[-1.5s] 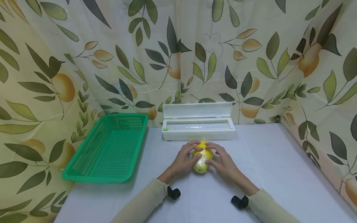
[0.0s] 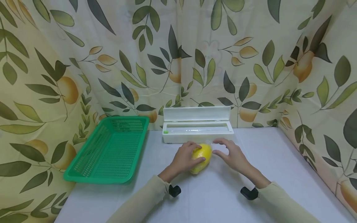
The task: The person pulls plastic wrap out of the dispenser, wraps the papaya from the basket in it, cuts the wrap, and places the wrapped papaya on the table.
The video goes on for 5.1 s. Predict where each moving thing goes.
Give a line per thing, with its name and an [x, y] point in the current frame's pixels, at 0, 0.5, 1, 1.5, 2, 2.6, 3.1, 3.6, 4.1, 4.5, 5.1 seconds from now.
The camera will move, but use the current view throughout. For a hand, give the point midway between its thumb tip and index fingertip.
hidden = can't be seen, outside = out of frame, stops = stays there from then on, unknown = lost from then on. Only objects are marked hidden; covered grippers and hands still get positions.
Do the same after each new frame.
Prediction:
left hand: [209, 153] [206, 156] [203, 162] [206, 168] [207, 164] [207, 162] [207, 159] [206, 159] [205, 157] [205, 156] [203, 155]
right hand: [219, 147] [220, 149] [214, 169] [214, 172] [214, 163] [214, 163] [213, 159] [211, 157] [210, 157] [211, 157] [213, 163]

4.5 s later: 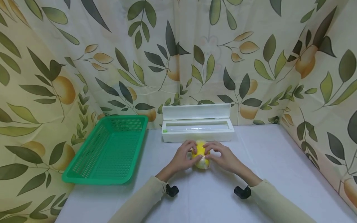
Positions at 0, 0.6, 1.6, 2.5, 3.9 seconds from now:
yellow papaya in plastic wrap: [201, 155] [200, 154] [200, 155] [200, 154] [213, 157]
left hand: [205, 155] [203, 154] [206, 151] [206, 151] [202, 148]
right hand: [211, 157] [213, 162] [213, 162] [211, 155] [215, 150]

